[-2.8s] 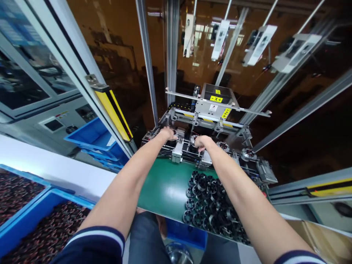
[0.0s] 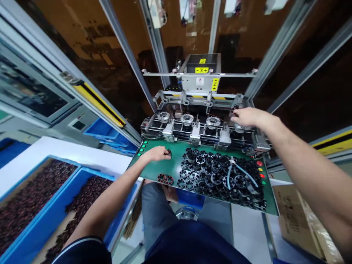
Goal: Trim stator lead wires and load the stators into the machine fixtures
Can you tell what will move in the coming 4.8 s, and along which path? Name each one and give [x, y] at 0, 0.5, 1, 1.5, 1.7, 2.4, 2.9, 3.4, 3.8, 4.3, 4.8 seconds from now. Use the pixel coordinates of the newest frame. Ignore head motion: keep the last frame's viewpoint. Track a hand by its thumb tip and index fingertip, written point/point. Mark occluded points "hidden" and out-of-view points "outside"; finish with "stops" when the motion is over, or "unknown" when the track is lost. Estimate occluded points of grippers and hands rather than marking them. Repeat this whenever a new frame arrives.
copper-wound stator: [168, 153] [165, 164] [165, 170] stops
copper-wound stator: [235, 114] [174, 163] [172, 172] stops
unwound black and steel stator: hidden hidden hidden [187, 160] [188, 158] [164, 125] [150, 142] [146, 172] [134, 178] [152, 156] [163, 126]
unwound black and steel stator: hidden hidden hidden [200, 159] [200, 159] [198, 127] [189, 144] [182, 172] [175, 176] [176, 158] [198, 129]
left hand: [172, 156]/[167, 155] [163, 167]/[165, 167] [162, 174]/[164, 171] [193, 163]/[193, 158] [194, 162]/[193, 160] [173, 127]/[168, 123] [161, 147]/[160, 136] [155, 168]/[166, 155] [148, 168]/[169, 162] [164, 159]/[171, 147] [171, 130]/[167, 122]
right hand: [229, 121]/[232, 120] [172, 167]/[175, 166] [175, 175]/[173, 171] [199, 164]/[202, 161] [200, 163]/[202, 162] [194, 132]/[197, 125] [183, 146]/[190, 134] [179, 176]/[185, 153] [174, 177]/[179, 162] [171, 163]/[179, 149] [195, 131]/[198, 124]

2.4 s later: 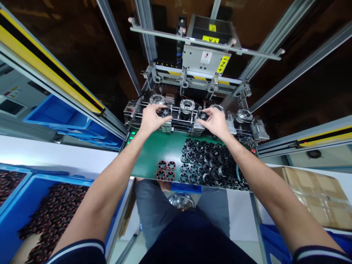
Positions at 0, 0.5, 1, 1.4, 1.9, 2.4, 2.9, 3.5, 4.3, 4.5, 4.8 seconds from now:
unwound black and steel stator: [164, 112] [169, 138] [195, 178] [194, 187] [186, 155] [166, 114] [164, 130] [153, 141] [152, 135] [150, 137] [147, 133]
unwound black and steel stator: [203, 116] [218, 140] [240, 184] [233, 191] [211, 161] [205, 118] [201, 104] [190, 101] [188, 104] stops
left hand: [175, 116]/[166, 110] [181, 145]/[172, 129] [199, 186]/[195, 158] [201, 193]/[205, 169] [191, 164]/[190, 144] [175, 119]/[168, 109] [171, 133]/[166, 121] [151, 142]/[155, 136] [147, 136]/[149, 136] [148, 136]/[150, 135] [142, 132]/[149, 134]
right hand: [198, 122]/[202, 114] [213, 144]/[214, 127] [253, 201]/[228, 156] [244, 202]/[222, 170] [209, 170]/[207, 148] [201, 121]/[204, 113] [196, 112]/[200, 100] [188, 106]/[187, 98] [174, 125]/[176, 111] [146, 144]/[146, 132] [141, 135]/[143, 126]

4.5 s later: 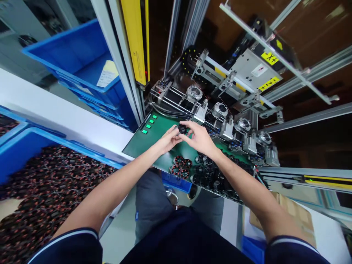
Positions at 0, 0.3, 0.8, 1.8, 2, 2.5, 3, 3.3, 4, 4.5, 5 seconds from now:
unwound black and steel stator: [183, 130] [182, 125] [199, 89] [197, 92] stops
unwound black and steel stator: hidden hidden hidden hidden hidden [217, 158] [236, 133] [241, 136] outside outside [316, 201]
unwound black and steel stator: hidden hidden hidden hidden hidden [245, 168] [266, 148] [278, 152] outside outside outside
left hand: [182, 128]/[178, 127] [176, 121]/[178, 125] [172, 117]/[179, 127] [191, 141]/[187, 135] [203, 159]/[201, 154] [223, 163]/[219, 163] [240, 139]/[238, 130] [246, 145]/[242, 134] outside/[337, 203] outside [345, 217]/[313, 187]
right hand: [181, 137]/[181, 124] [181, 126]/[181, 116] [197, 95]/[197, 85] [219, 147]/[220, 143] [218, 170]/[217, 165] [236, 167]/[236, 164] [256, 147]/[258, 141] [264, 153]/[266, 146] outside outside outside/[339, 198]

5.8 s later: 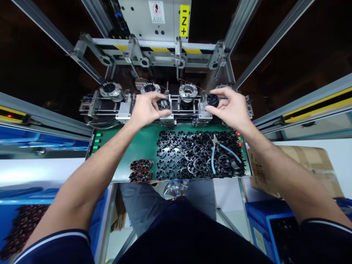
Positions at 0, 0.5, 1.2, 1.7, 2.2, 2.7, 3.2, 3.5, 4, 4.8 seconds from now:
unwound black and steel stator: [163, 105] [162, 109] [146, 177] [146, 171] [169, 154] [190, 87] [189, 84] [188, 90] stops
unwound black and steel stator: [213, 100] [219, 95] [226, 86] [223, 91] stops
left hand: [173, 112]/[166, 99] [174, 118]/[165, 105] [150, 180]/[144, 168] [140, 170]/[149, 164] [159, 154]/[167, 142] [118, 106]/[104, 82] [122, 110]/[105, 81] [120, 111]/[104, 81] [153, 107]/[145, 83] [111, 145]/[111, 139]
right hand: [205, 110]/[208, 97] [213, 103]/[218, 89] [225, 96]/[222, 84] [226, 104]/[224, 86] [168, 167]/[155, 145] [189, 92]/[189, 80] [190, 95]/[186, 81] [192, 113]/[189, 84] [218, 105]/[225, 82] [246, 144]/[249, 138]

